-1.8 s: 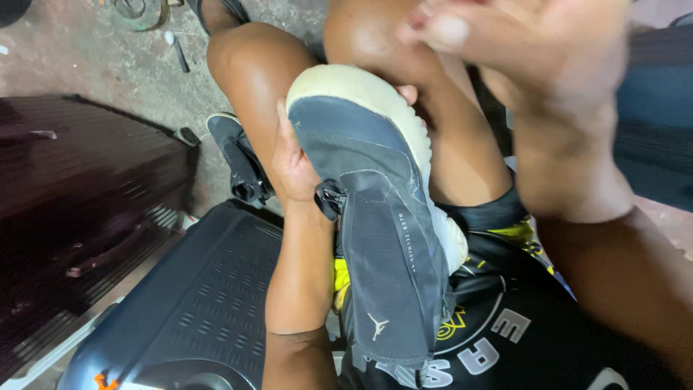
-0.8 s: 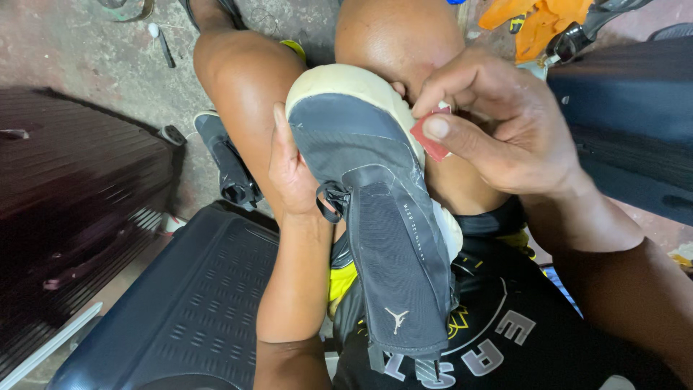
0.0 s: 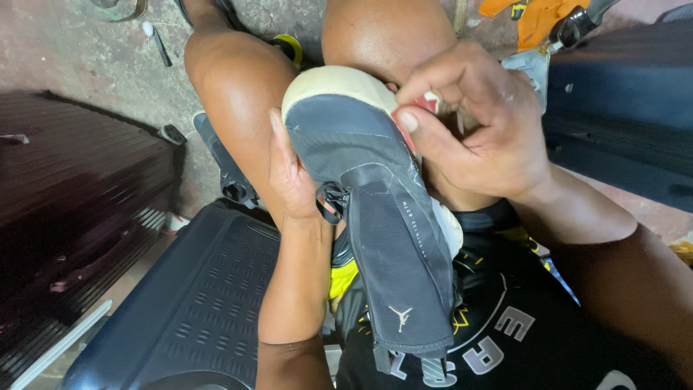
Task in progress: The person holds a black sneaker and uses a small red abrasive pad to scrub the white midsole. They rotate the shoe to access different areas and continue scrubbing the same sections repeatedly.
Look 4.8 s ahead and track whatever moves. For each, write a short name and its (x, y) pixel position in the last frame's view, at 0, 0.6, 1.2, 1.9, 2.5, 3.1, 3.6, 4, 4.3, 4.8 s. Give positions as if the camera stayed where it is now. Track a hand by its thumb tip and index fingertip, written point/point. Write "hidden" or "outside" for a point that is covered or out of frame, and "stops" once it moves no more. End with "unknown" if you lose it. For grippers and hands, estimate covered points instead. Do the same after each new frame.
small red abrasive pad: (414, 119) (453, 114) (414, 141) (411, 144) (407, 124) (410, 99) (413, 129) (420, 147) (411, 132) (422, 105)
left hand: (268, 123)/(276, 88) (267, 121)/(285, 86) (263, 124)/(290, 93) unknown
right hand: (405, 119)/(418, 98) (454, 119)/(452, 95) (418, 136)/(413, 116) (406, 131)/(416, 115) (412, 124)/(418, 108) (415, 97)/(424, 77) (414, 120)/(418, 105) (413, 128)/(419, 119) (413, 126)/(417, 114) (426, 99)/(429, 82)

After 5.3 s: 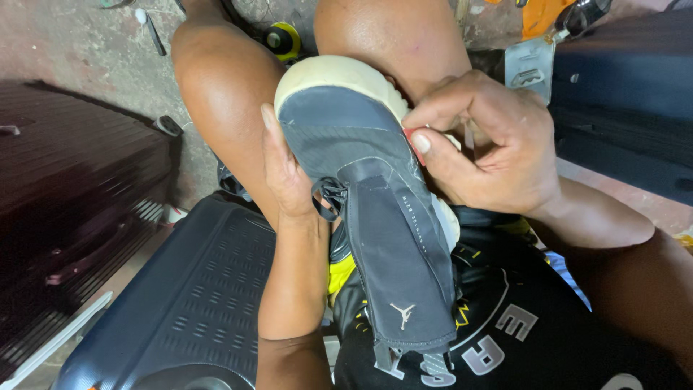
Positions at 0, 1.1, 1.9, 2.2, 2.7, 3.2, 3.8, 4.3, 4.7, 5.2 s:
small red abrasive pad: (414, 143) (395, 106) (434, 84) (439, 97) (415, 105) (413, 114) (400, 103) (398, 92) (403, 99) (398, 94)
right hand: (408, 125)/(414, 113) (403, 108)/(406, 97) (441, 83)/(429, 55) (441, 101)/(431, 83) (416, 116)/(408, 100) (411, 111)/(418, 111) (398, 110)/(403, 97) (404, 93)/(412, 74) (403, 104)/(407, 87) (401, 105)/(412, 81)

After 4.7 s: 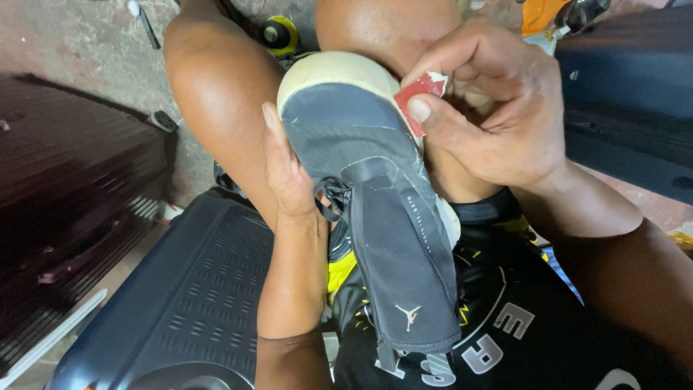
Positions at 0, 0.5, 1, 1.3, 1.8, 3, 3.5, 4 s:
small red abrasive pad: (417, 100) (411, 94) (425, 77) (446, 81) (427, 132) (421, 132) (436, 136) (424, 126)
left hand: (254, 117)/(269, 83) (253, 114)/(270, 80) (252, 113)/(271, 78) (252, 112)/(273, 76) (255, 111)/(280, 78) (265, 109)/(306, 79) (265, 107)/(308, 80) (268, 107)/(313, 80)
right hand: (417, 105)/(421, 87) (413, 105)/(426, 81) (428, 82)/(431, 54) (450, 101)/(444, 74) (429, 134)/(430, 119) (417, 122)/(422, 112) (437, 120)/(440, 116) (424, 112)/(431, 109)

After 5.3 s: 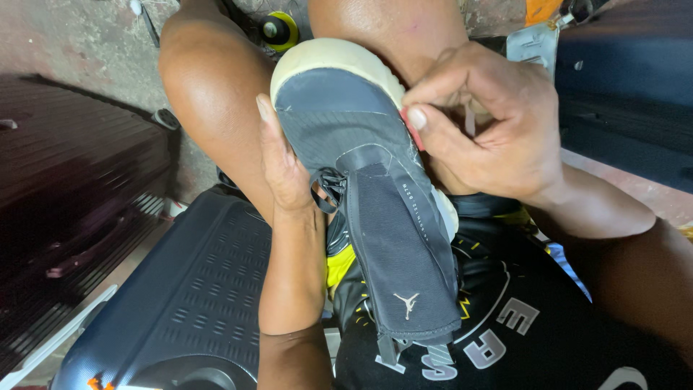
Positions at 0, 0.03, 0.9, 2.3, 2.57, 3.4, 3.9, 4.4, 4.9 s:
small red abrasive pad: (413, 127) (409, 124) (401, 115) (405, 123) (396, 117) (394, 99) (404, 132) (419, 87) (407, 154)
right hand: (408, 109)/(419, 108) (408, 106)/(418, 105) (403, 101)/(411, 100) (405, 108)/(417, 103) (394, 103)/(404, 99) (401, 89)/(404, 87) (400, 116)/(411, 111) (420, 75)/(418, 68) (402, 139)/(411, 128)

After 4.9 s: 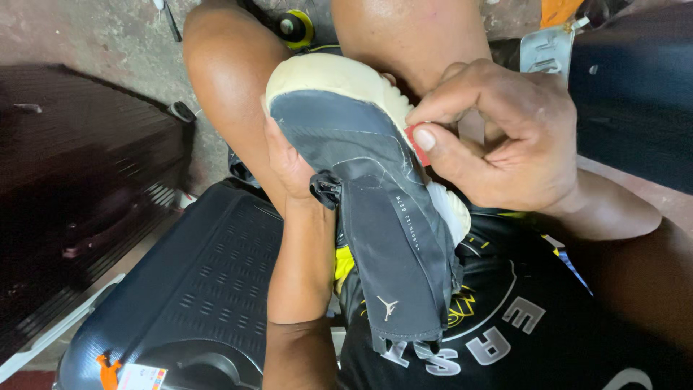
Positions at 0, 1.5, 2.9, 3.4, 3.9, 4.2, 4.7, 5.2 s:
black sneaker with white midsole: hidden (376, 194) (371, 250) (369, 283) (352, 275) (358, 270) (343, 229) (351, 220)
small red abrasive pad: (418, 143) (416, 143) (401, 218) (476, 227) (421, 259) (359, 240) (334, 199) (321, 199)
right hand: (414, 127)/(422, 117) (405, 124)/(414, 122) (400, 209)/(395, 198) (474, 224)/(464, 210) (416, 255)/(410, 244) (358, 234)/(354, 229) (331, 189)/(328, 181) (312, 188)/(317, 186)

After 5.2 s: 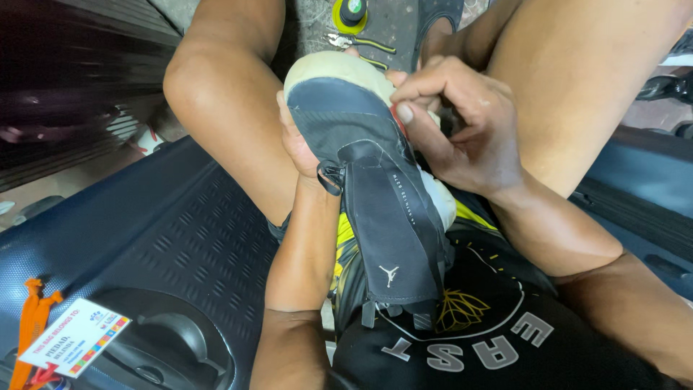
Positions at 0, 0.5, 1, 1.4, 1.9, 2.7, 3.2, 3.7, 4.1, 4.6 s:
small red abrasive pad: (398, 119) (393, 109) (399, 120) (405, 99) (406, 111) (408, 110) (424, 123) (411, 123) (410, 122) (421, 99)
left hand: (272, 90)/(351, 55) (275, 89)/(352, 57) (278, 95)/(353, 64) (276, 91)/(347, 61) (280, 88)/(353, 60) (283, 89)/(362, 60) (287, 90)/(370, 58) (282, 94)/(362, 64) (282, 94)/(362, 61) (285, 93)/(354, 64)
right hand: (397, 104)/(402, 103) (400, 103)/(407, 100) (402, 109)/(409, 106) (416, 94)/(415, 89) (411, 104)/(415, 101) (415, 100)/(419, 100) (425, 112)/(428, 110) (407, 107)/(411, 106) (410, 109)/(415, 106) (423, 88)/(420, 85)

